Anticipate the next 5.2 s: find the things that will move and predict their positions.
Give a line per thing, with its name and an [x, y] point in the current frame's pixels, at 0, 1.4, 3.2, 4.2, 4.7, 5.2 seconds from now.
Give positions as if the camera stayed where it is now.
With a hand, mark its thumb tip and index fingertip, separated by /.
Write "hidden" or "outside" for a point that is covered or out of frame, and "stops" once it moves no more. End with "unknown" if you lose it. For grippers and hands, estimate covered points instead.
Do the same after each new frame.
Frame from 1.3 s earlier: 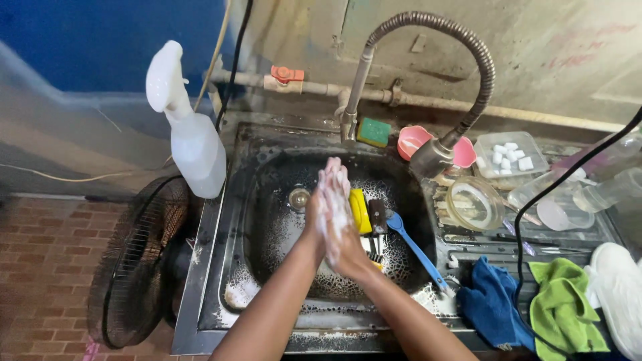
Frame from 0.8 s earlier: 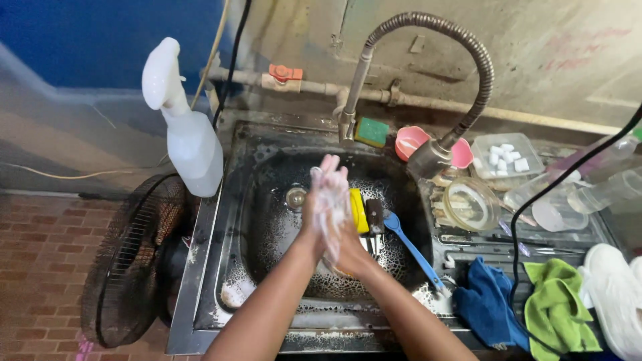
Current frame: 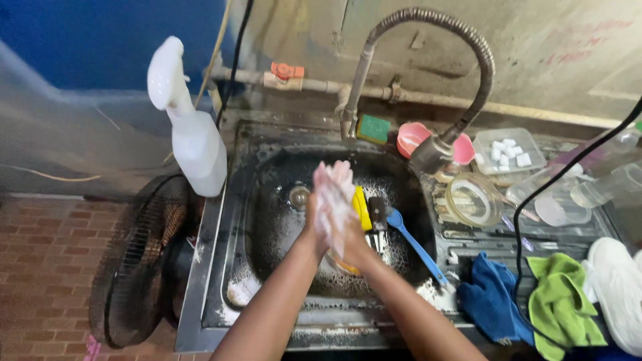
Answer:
white shoelaces: [333, 206] [343, 198] [337, 200] [390, 191] [395, 170] [394, 182]
left hand: [326, 179]/[351, 178] [331, 177]/[350, 182] [327, 176]/[338, 164] [371, 136]/[345, 142] [406, 163]/[396, 161] [425, 177]/[416, 195]
right hand: [325, 203]/[319, 173] [341, 184]/[336, 157] [320, 233]/[314, 212] [405, 164]/[401, 187] [400, 171]/[396, 183] [409, 169]/[389, 178]

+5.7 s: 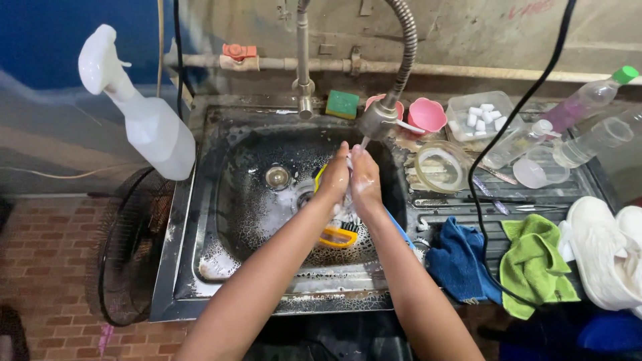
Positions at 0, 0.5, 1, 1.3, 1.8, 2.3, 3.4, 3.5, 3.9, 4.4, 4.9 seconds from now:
white shoelaces: [350, 162] [353, 166] [355, 169] [355, 167] [356, 165] hidden [358, 153] [355, 153] [341, 152] [344, 156] [347, 160]
left hand: [352, 142]/[354, 151] [358, 128]/[365, 148] [356, 132]/[356, 143] [340, 145]/[351, 144] [346, 149]/[354, 151] [359, 156]/[364, 157] [349, 143]/[366, 152] [351, 138]/[365, 148] [342, 128]/[348, 139] [383, 160]/[373, 166] [366, 154]/[353, 158]
right hand: [356, 149]/[351, 150] [375, 146]/[350, 145] [380, 140]/[345, 153] [370, 142]/[345, 149] [381, 136]/[344, 147] [352, 143]/[344, 142] [354, 147]/[354, 137] [359, 141]/[344, 140] [355, 132]/[337, 147] [360, 146]/[361, 140] [366, 137]/[341, 151]

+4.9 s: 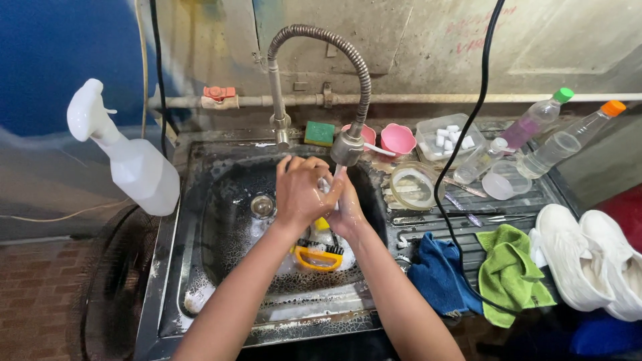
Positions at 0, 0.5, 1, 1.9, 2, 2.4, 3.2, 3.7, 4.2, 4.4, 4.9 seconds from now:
white shoelaces: [325, 187] hidden hidden [338, 182] [339, 189] [329, 184] [332, 186] [275, 204] [271, 212] [272, 210] [276, 206]
left hand: [341, 180]/[330, 185] [333, 180]/[341, 178] [344, 183]/[341, 189] [329, 172]/[338, 175] [336, 175]/[338, 178] [318, 179]/[323, 177] [278, 155]/[272, 142] [258, 181]/[281, 189] [270, 186]/[284, 184] [248, 187]/[288, 178] [224, 185]/[283, 187]
right hand: [341, 165]/[320, 178] [335, 171]/[334, 157] [344, 164]/[322, 174] [333, 170]/[320, 168] [335, 162]/[312, 170] [336, 167]/[334, 191] [342, 164]/[329, 193] [301, 187]/[282, 173] [261, 194]/[256, 168] [277, 184]/[270, 168] [306, 165]/[301, 189]

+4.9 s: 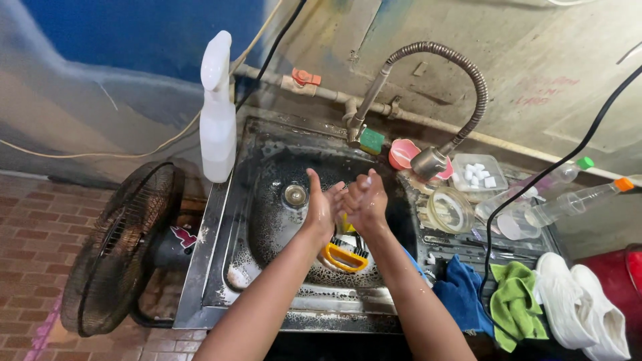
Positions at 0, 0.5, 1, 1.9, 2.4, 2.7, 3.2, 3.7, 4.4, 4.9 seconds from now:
white shoelaces: [345, 200] [344, 197] [393, 203] [352, 234] [335, 244] [376, 223] [463, 188] [486, 186] [469, 173] [488, 136]
left hand: [304, 168]/[342, 183] [341, 187]/[348, 177] [386, 183]/[389, 181] [383, 214]/[379, 235] [387, 221]/[381, 240] [395, 192]/[393, 207] [496, 130]/[476, 140] [523, 151]/[493, 154] [483, 144]/[472, 169] [428, 153]/[418, 170]
right hand: [374, 169]/[366, 190] [351, 198]/[353, 173] [417, 206]/[408, 198] [344, 219]/[343, 227] [311, 221]/[308, 223] [349, 193]/[345, 203] [513, 154]/[466, 126] [514, 146]/[512, 145] [507, 171]/[500, 185] [606, 120]/[619, 146]

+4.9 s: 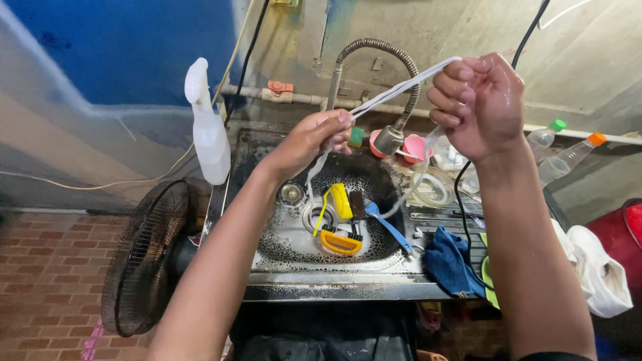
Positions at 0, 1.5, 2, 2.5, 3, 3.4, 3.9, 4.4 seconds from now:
white shoelaces: [386, 95] [385, 113] [374, 110] [374, 115] [356, 114] [380, 115] [355, 140] [372, 118]
left hand: [348, 117]/[347, 133] [396, 27]/[379, 64] [384, 22]/[371, 60] [374, 70]/[384, 99] [348, 75]/[376, 107] [374, 76]/[374, 106] [355, 94]/[361, 129] [374, 117]/[383, 134]
right hand: [466, 65]/[474, 82] [380, 167]/[366, 181] [360, 193]/[352, 209] [377, 131]/[365, 134] [377, 85]/[387, 108] [387, 135]/[381, 152] [346, 170]/[331, 174] [394, 129]/[356, 117]

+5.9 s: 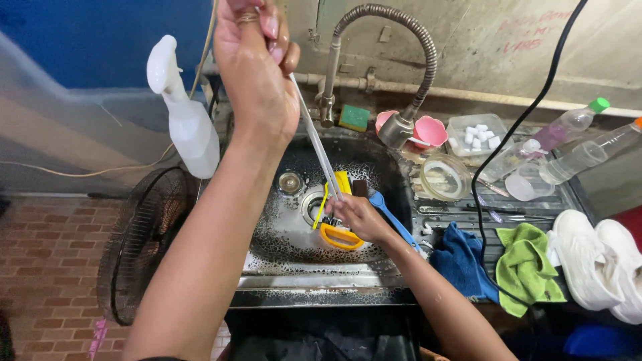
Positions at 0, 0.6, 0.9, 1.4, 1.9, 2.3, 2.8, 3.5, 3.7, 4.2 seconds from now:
white shoelaces: [313, 135] [344, 139] [346, 168] [314, 148] [299, 145] [320, 142] [352, 140] [347, 185] [312, 141] [294, 144]
left hand: outside/[264, 6] [354, 88]/[372, 112] [350, 99]/[371, 120] [265, 43]/[260, 46] outside outside [358, 75]/[377, 101] [352, 109]/[376, 129] [275, 66]/[287, 77] [182, 12]/[206, 25]
right hand: [337, 201]/[328, 213] [359, 125]/[348, 100] [352, 118]/[338, 143] [344, 195]/[342, 214] [348, 213]/[349, 229] [335, 210]/[327, 217] [366, 172]/[352, 166] [359, 134]/[341, 161] [334, 177]/[332, 199] [343, 203]/[343, 222]

